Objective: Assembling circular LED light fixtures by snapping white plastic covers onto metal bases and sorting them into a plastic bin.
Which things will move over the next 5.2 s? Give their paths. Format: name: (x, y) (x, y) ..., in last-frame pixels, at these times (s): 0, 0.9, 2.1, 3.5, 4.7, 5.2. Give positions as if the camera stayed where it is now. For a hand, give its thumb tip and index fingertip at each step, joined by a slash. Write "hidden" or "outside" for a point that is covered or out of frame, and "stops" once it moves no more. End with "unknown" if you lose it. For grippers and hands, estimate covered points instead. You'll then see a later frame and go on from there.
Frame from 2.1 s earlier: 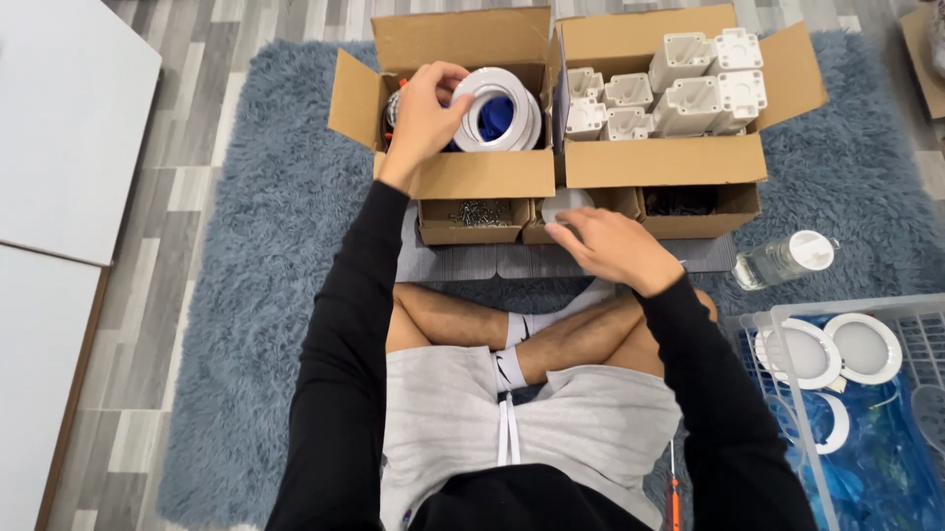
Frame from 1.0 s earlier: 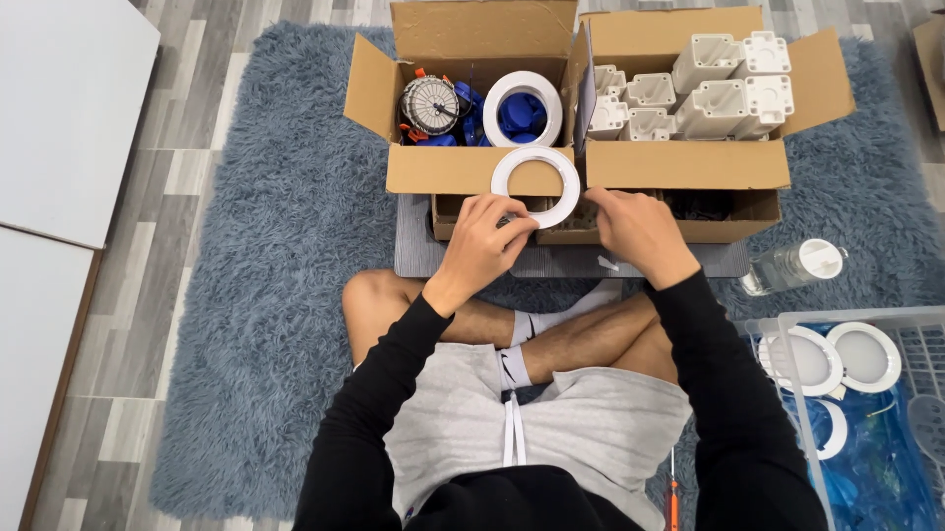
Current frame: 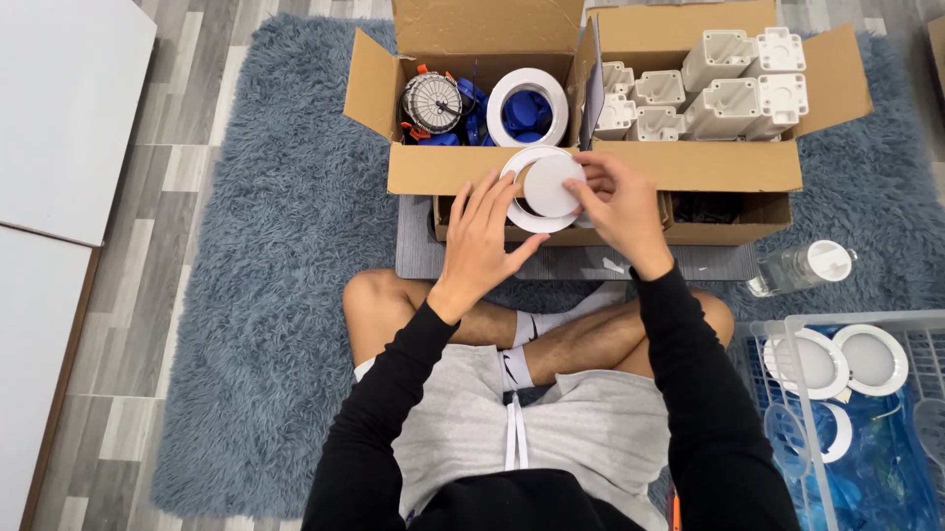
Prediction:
finned metal base with orange clips: (433, 102) (433, 102) (438, 108) (520, 200) (562, 256) (547, 184)
left hand: (547, 232)/(518, 184) (547, 233)/(520, 185) (462, 136)/(436, 89) (535, 239)/(505, 151) (557, 285)/(540, 229) (538, 207)/(532, 161)
right hand: (570, 183)/(578, 157) (551, 191)/(562, 163) (653, 287)/(665, 265) (629, 294)/(640, 276) (586, 254)/(577, 231) (571, 187)/(581, 171)

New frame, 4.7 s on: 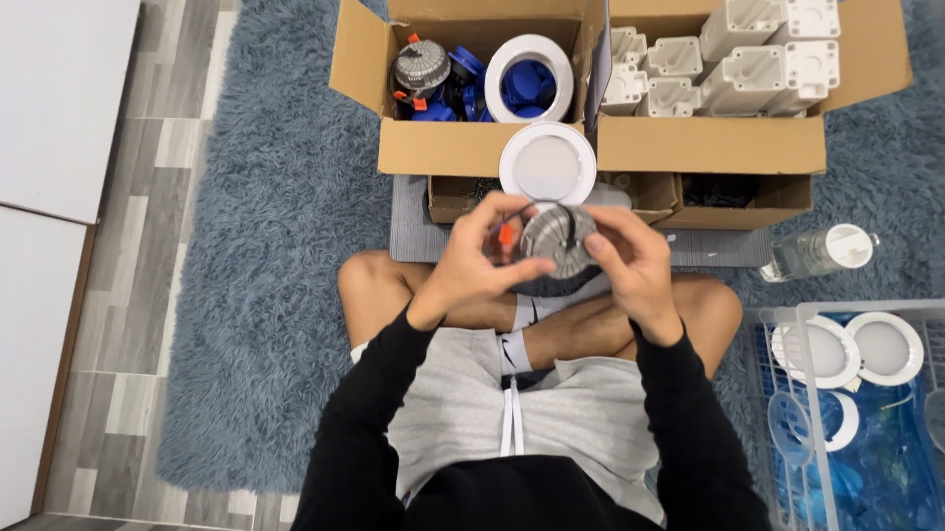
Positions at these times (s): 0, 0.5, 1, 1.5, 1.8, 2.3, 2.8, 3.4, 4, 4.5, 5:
white plastic trim ring: (548, 165) (548, 165) (548, 165) (548, 165) (548, 165) (555, 170) (573, 181) (572, 291) (565, 301) (564, 320) (585, 320)
finned metal base with orange clips: (557, 240) (545, 166) (536, 165) (539, 163) (538, 163) (547, 173) (556, 185) (549, 297) (546, 301) (545, 327) (567, 320)
left hand: (554, 267)/(537, 208) (536, 184)/(531, 135) (529, 171)/(520, 140) (534, 173)/(529, 142) (537, 171)/(525, 136) (562, 201)/(570, 138) (566, 221)/(576, 154) (569, 339)/(566, 264) (562, 340)/(556, 269) (559, 362)/(549, 299) (581, 362)/(578, 295)
right hand: (585, 235)/(577, 210) (572, 163)/(583, 145) (558, 156)/(565, 153) (560, 156)/(570, 154) (559, 158)/(569, 154) (560, 159)/(583, 151) (582, 183)/(611, 156) (568, 351)/(594, 241) (580, 347)/(580, 241) (565, 377)/(562, 286) (585, 364)/(585, 274)

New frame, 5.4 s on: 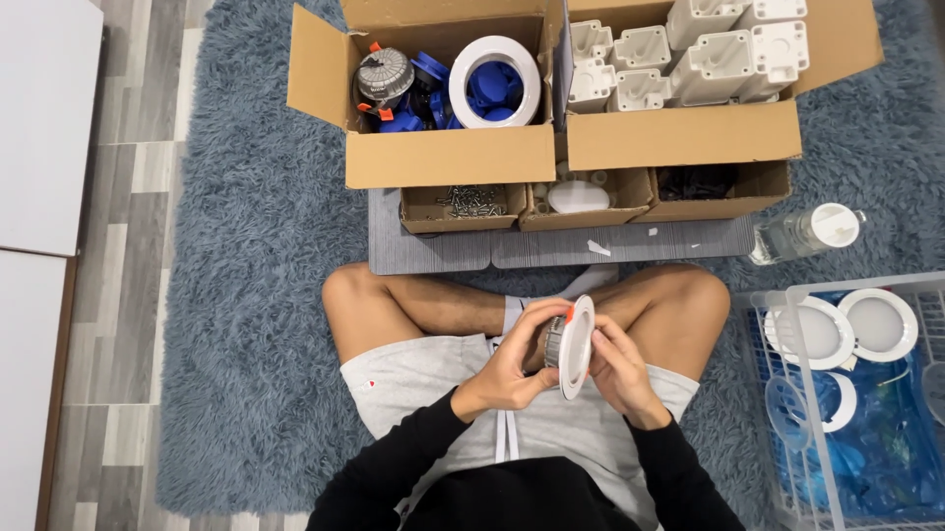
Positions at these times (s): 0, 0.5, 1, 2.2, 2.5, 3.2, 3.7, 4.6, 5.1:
white plastic trim ring: (576, 347) (844, 333) (933, 350) (859, 295) stops
frosted white diffuser disc: (579, 347) (852, 334) (934, 350) (859, 295) stops
finned metal base with orange clips: (557, 344) (859, 342) (933, 356) (859, 298) stops
white plastic trim ring: (495, 84) (495, 84) (495, 84) (495, 84) (495, 84) (495, 84) (495, 84) (490, 112) (489, 116)
left hand: (569, 378)/(570, 307) (579, 362)/(595, 324) (544, 356)/(554, 332) (144, 457)/(156, 468) (221, 324)/(232, 347) (395, 127)/(384, 129) (441, 31)/(424, 22) (482, 144)/(487, 146) (485, 165)/(488, 161)
right hand: (602, 334)/(580, 320) (874, 345)/(874, 341) (932, 378)/(942, 375) unknown

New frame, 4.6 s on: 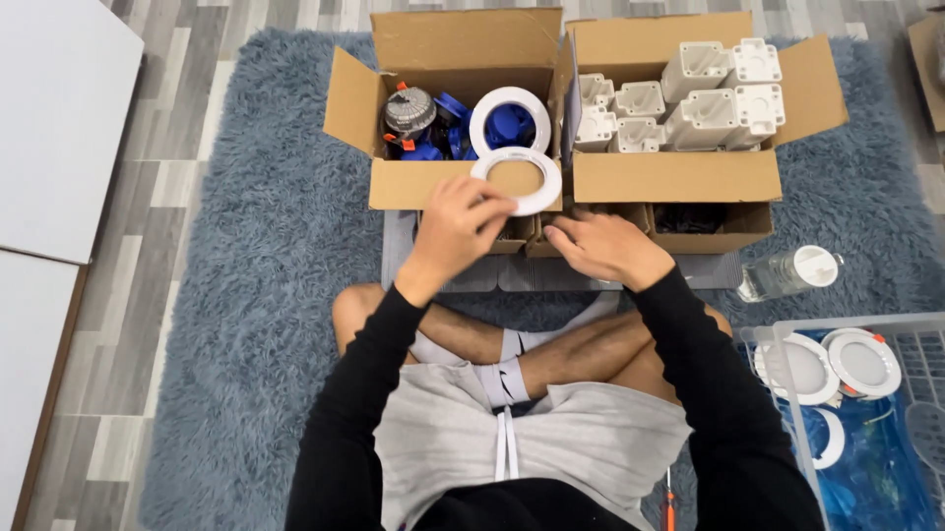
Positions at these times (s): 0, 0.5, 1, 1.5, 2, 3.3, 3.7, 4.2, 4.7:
white plastic trim ring: (517, 180) (515, 184) (517, 186) (525, 195) stops
frosted white diffuser disc: hidden hidden (576, 226) (588, 197) (528, 187) (526, 193) (523, 201) stops
finned metal base with orange clips: (409, 111) (409, 111) (409, 111) (409, 111) (409, 111) (409, 111) (398, 112) (397, 102) (466, 207)
left hand: (506, 206)/(511, 210) (507, 226)/(511, 223) (518, 229)/(505, 206) (530, 241)/(499, 187) (527, 240)/(497, 188) (458, 149)/(433, 105) (410, 140)/(396, 96) (413, 115)/(393, 73) (509, 236)/(461, 157)
right hand: (551, 230)/(562, 236) (592, 222)/(586, 222) (599, 226)/(594, 211) (600, 184)/(606, 171) (547, 185)/(549, 170) (543, 230)/(547, 207) (560, 245)/(565, 221) (573, 250)/(578, 228) (529, 284)/(535, 245)

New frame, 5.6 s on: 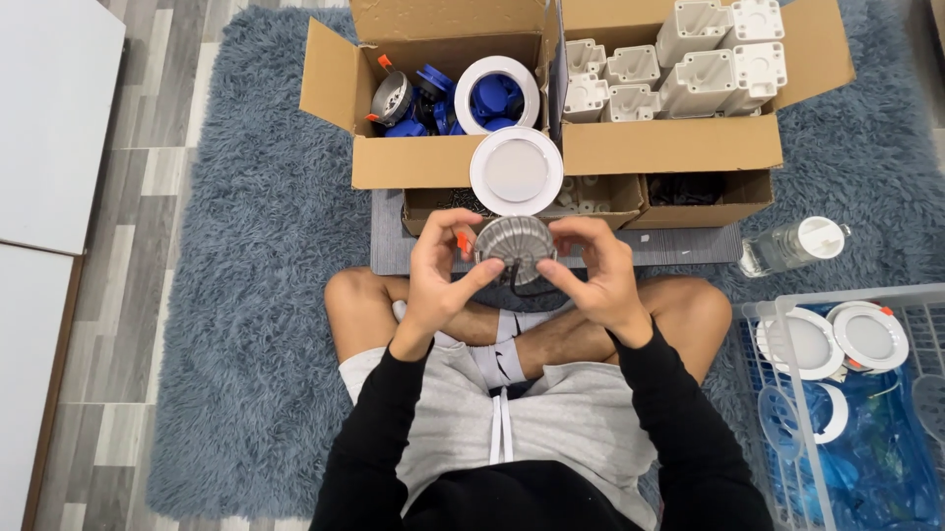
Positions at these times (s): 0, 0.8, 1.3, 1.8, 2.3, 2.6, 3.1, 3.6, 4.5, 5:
white plastic trim ring: (517, 171) (517, 171) (517, 171) (517, 171) (517, 171) (517, 171) (517, 171) (522, 174) (553, 272) (550, 299)
finned metal base with orange clips: (514, 249) (516, 166) (522, 160) (520, 161) (515, 164) (509, 168) (517, 171) (520, 173) (532, 271) (535, 306)
left hand: (506, 266)/(480, 219) (504, 177)/(491, 147) (508, 166)/(500, 141) (508, 169)/(500, 141) (501, 169)/(492, 150) (496, 174)/(488, 154) (505, 179)/(496, 158) (524, 218)/(528, 163) (542, 318)/(529, 260) (553, 342)/(543, 275)
right hand: (534, 260)/(548, 225) (546, 174)/(549, 150) (550, 165)/(557, 143) (546, 163)/(552, 138) (540, 164)/(543, 145) (533, 169)/(538, 152) (535, 173)/(543, 153) (535, 171)/(544, 150) (552, 359)/(567, 224) (544, 365)/(546, 250)

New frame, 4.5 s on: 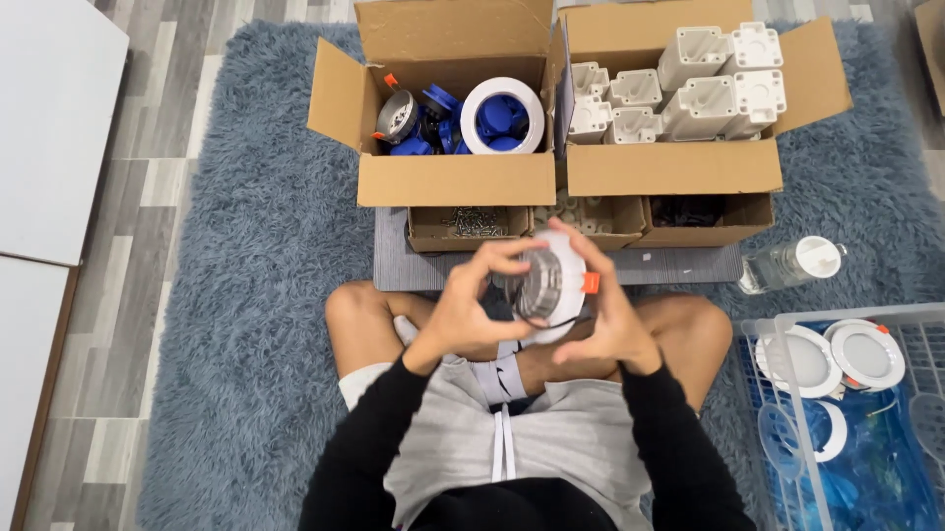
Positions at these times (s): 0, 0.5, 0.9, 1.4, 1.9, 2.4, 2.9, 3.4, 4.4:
white plastic trim ring: (558, 285) (554, 311) (550, 321) (559, 322) (539, 323) (529, 327) (533, 307) (530, 328) (562, 348)
frosted white diffuser disc: hidden hidden hidden hidden hidden (534, 329) (534, 311) (531, 336) (561, 354)
finned metal base with orange clips: (536, 283) (537, 318) (534, 329) (543, 332) (527, 333) (510, 334) (525, 312) (528, 314) (558, 357)
left hand: (544, 329)/(531, 272) (554, 353)/(544, 287) (552, 361)/(542, 298) (559, 358)/(549, 301) (549, 368)/(533, 303) (529, 362)/(512, 301) (504, 343)/(507, 288) (497, 326)/(510, 304) (537, 360)/(535, 325)
right hand: (553, 369)/(568, 237) (544, 376)/(546, 262) (542, 383)/(541, 270) (556, 370)/(551, 270) (544, 379)/(533, 271) (553, 315)/(542, 281) (560, 310)/(556, 276) (556, 330)/(545, 296) (585, 355)/(581, 331)

